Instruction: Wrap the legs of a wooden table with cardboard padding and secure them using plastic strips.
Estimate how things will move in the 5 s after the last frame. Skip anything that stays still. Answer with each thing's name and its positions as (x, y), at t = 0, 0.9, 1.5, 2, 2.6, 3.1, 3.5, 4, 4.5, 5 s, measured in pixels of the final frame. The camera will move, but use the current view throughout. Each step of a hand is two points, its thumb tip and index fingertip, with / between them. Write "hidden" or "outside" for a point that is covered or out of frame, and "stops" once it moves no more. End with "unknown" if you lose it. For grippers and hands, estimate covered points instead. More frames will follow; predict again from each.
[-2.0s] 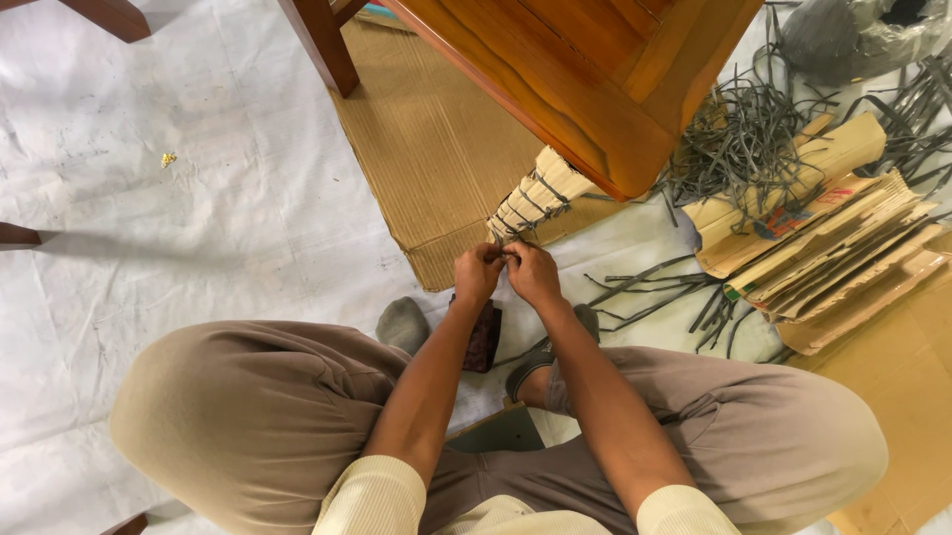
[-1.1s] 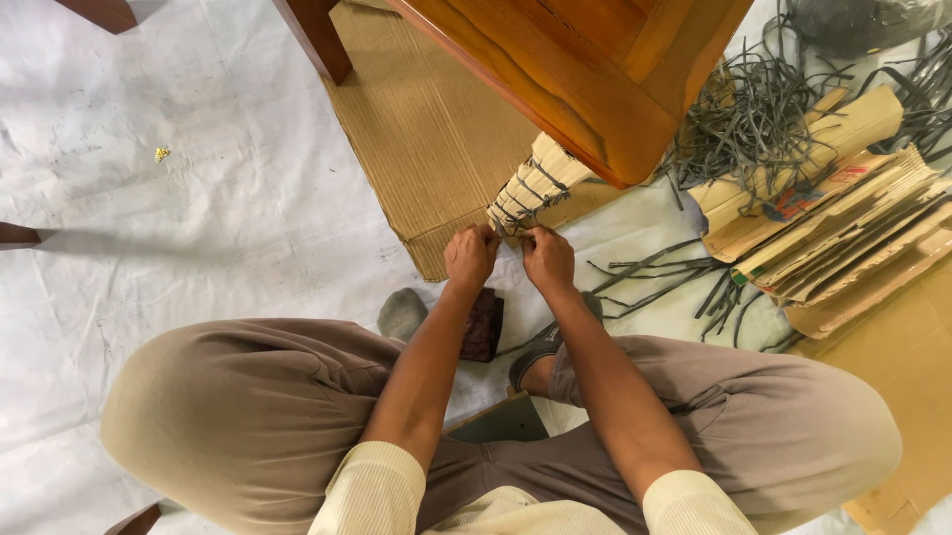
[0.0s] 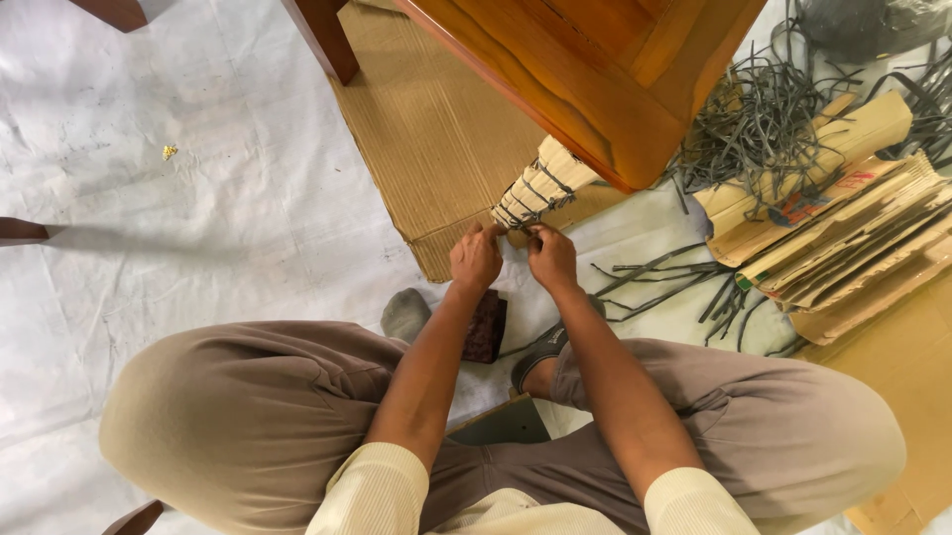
left hand: (493, 240)/(505, 231) (490, 235)/(500, 228) (503, 248)/(503, 245) (507, 246)/(504, 241) (506, 225)/(502, 230) (508, 227)/(504, 229) (508, 229)/(506, 231) (506, 230)/(504, 232) (501, 229)/(501, 231) (495, 232)/(492, 232)
right hand: (532, 236)/(529, 228) (536, 232)/(539, 226) (516, 238)/(512, 233) (514, 238)/(513, 229) (516, 233)/(517, 229) (519, 229)/(527, 228) (516, 229)/(522, 229) (515, 231)/(521, 228) (512, 236)/(512, 232) (507, 237)/(504, 233)

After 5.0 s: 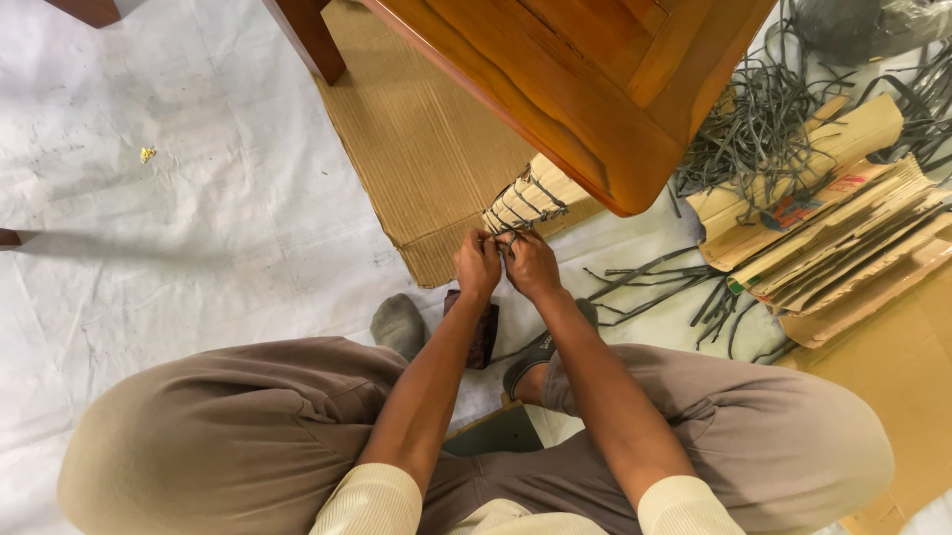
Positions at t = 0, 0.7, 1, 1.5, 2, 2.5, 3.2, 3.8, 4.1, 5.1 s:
left hand: (490, 236)/(486, 236) (495, 242)/(490, 233) (495, 239)/(494, 234) (497, 239)/(493, 236) (500, 240)/(498, 237) (494, 228)/(492, 224) (495, 227)/(491, 223) (505, 234)/(497, 236) (504, 232)/(499, 236) (416, 138)/(407, 135)
right hand: (502, 243)/(499, 239) (505, 240)/(501, 234) (503, 240)/(500, 236) (504, 241)/(501, 240) (515, 236)/(517, 230) (519, 239)/(522, 231) (521, 245)/(525, 238) (519, 248)/(518, 241) (514, 252)/(512, 240) (555, 210)/(557, 198)

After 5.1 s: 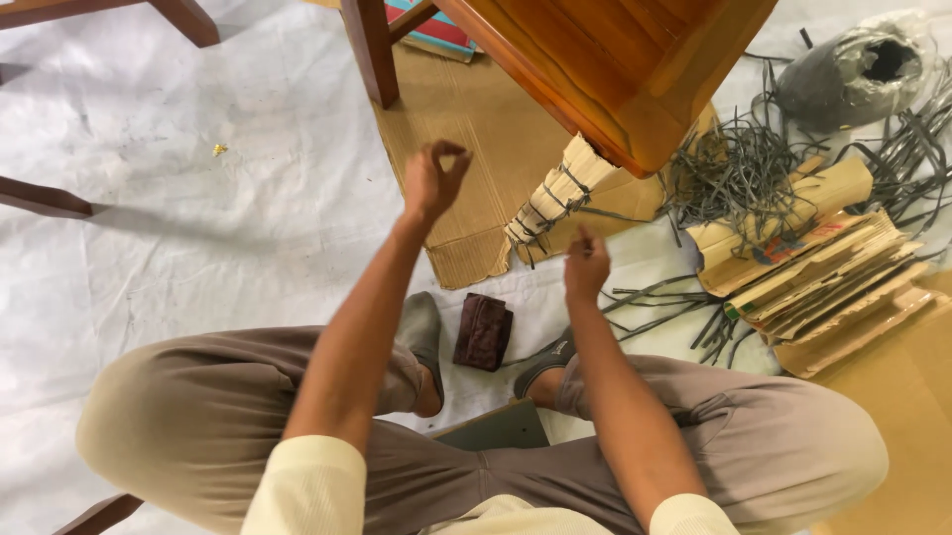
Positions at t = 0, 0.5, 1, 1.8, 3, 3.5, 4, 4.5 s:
glossy wooden table: (595, 56) (589, 25) outside outside outside outside outside outside
tied cardboard leg padding: (559, 190) (559, 190) (545, 177) (559, 159) (634, 108) (636, 108) (638, 110) (626, 109)
short dark plastic strip: (522, 244) (522, 244) (517, 231) (524, 214) (589, 178) (591, 177) (590, 180) (576, 177)
right hand: (576, 234)/(579, 224) outside (675, 60)/(712, 39) (714, 42)/(700, 29) outside outside outside outside

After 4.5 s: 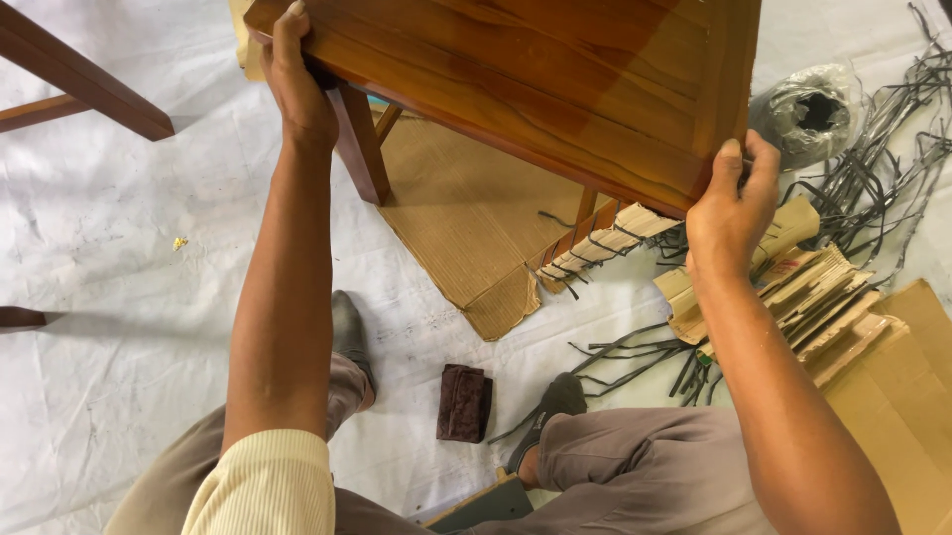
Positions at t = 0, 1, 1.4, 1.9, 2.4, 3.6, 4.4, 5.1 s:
glossy wooden table: (521, 71) (500, 99) (463, 91) (463, 91) (463, 91) (463, 91) (463, 91) (474, 109)
large flat cardboard sheet: (491, 201) (491, 201) (491, 201) (491, 201) (491, 201) (491, 201) (491, 201) (467, 236)
tied cardboard leg padding: (610, 241) (605, 249) (597, 242) (597, 242) (597, 242) (597, 242) (595, 254) (592, 266)
tangled pile of plastic strips: (672, 245) (672, 245) (672, 245) (672, 245) (876, 91) (755, 248) (744, 328) (747, 359)
pale folded cardboard piece: (766, 245) (766, 245) (766, 245) (766, 245) (766, 245) (799, 298) (814, 386) (763, 499)
stack of folded cardboard pieces: (811, 309) (811, 309) (811, 309) (811, 309) (811, 309) (835, 326) (859, 424) (885, 417)
left hand: (292, 15)/(306, 32) (412, 185)/(390, 175) (518, 290)/(506, 263) (539, 333)/(513, 279) (520, 338)/(505, 315) (495, 358)/(483, 344) (515, 354)/(512, 332) (423, 275)/(396, 260)
right hand: (733, 144)/(740, 132) (714, 152)/(718, 135) (676, 227)/(679, 220) (578, 251)/(577, 222) (660, 213)/(673, 209) (735, 285)/(742, 278) (723, 340)/(754, 338) (714, 241)/(691, 223)

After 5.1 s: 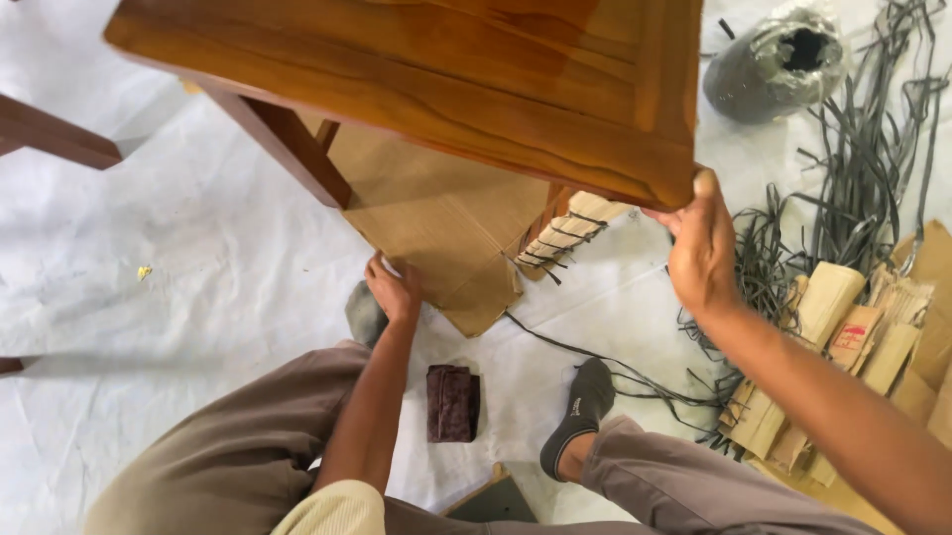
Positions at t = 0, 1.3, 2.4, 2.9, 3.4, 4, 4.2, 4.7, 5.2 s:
glossy wooden table: (431, 82) (555, 58) (608, 63) (597, 86) (545, 69) (502, 37) (502, 41) (487, 40) (501, 35)
large flat cardboard sheet: (439, 215) (480, 220) (473, 262) (473, 262) (473, 262) (473, 262) (473, 262) (466, 196) (476, 199)
tied cardboard leg padding: (568, 230) (669, 183) (711, 166) (717, 184) (681, 166) (638, 172) (641, 173) (654, 179) (660, 176)
short dark plastic strip: (537, 265) (613, 222) (641, 220) (642, 230) (623, 222) (599, 223) (599, 223) (604, 221) (610, 219)
left hand: (409, 261)/(379, 249) (472, 261)/(475, 269) (462, 260)/(425, 237) (468, 245)/(436, 220) (420, 212)/(406, 202) (389, 182)/(378, 170) (388, 212)/(373, 178) (337, 203)/(320, 214) (355, 205)/(357, 211)
right hand: (683, 190)/(661, 173) (892, 72)/(849, 42) (931, 34)/(885, 43) (938, 56)/(895, 54) (882, 61)/(830, 70) (812, 86)/(767, 98) (820, 90)/(776, 97) (858, 123)/(816, 98) (874, 112)/(826, 99)

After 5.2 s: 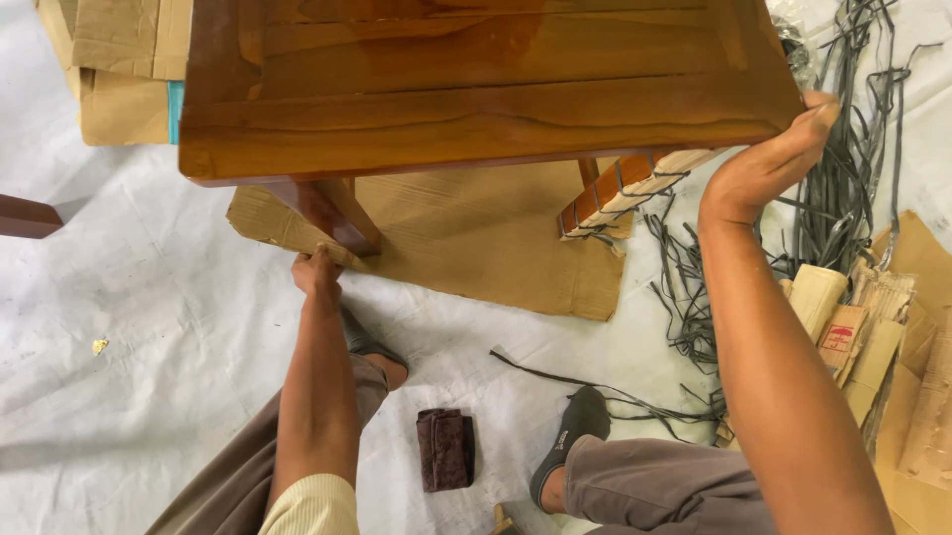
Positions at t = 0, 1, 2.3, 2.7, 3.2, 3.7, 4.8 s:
glossy wooden table: (483, 86) (561, 95) (579, 251) stops
large flat cardboard sheet: (454, 230) (508, 232) (525, 250) stops
tied cardboard leg padding: (640, 193) (684, 143) (726, 201) stops
short dark plastic strip: (591, 235) (628, 195) (660, 233) stops
pale folded cardboard piece: (811, 312) (811, 312) (811, 312) (811, 312) (811, 312) (810, 365) (769, 308)
long dark plastic strip: (583, 383) (583, 383) (583, 383) (587, 395) (634, 408) (652, 416) (654, 476)
left hand: (322, 241)/(325, 246) (409, 279)/(414, 285) (528, 335)/(523, 339) (564, 361)/(557, 359) (605, 388)/(597, 385) (610, 392)/(601, 390) (619, 368)/(610, 360)
right hand: (836, 116)/(788, 104) (886, 16)/(835, 22) (578, 305)/(585, 298) (607, 358)/(613, 351) (686, 387)/(687, 388) (751, 438)/(747, 442) (681, 394)/(682, 389)

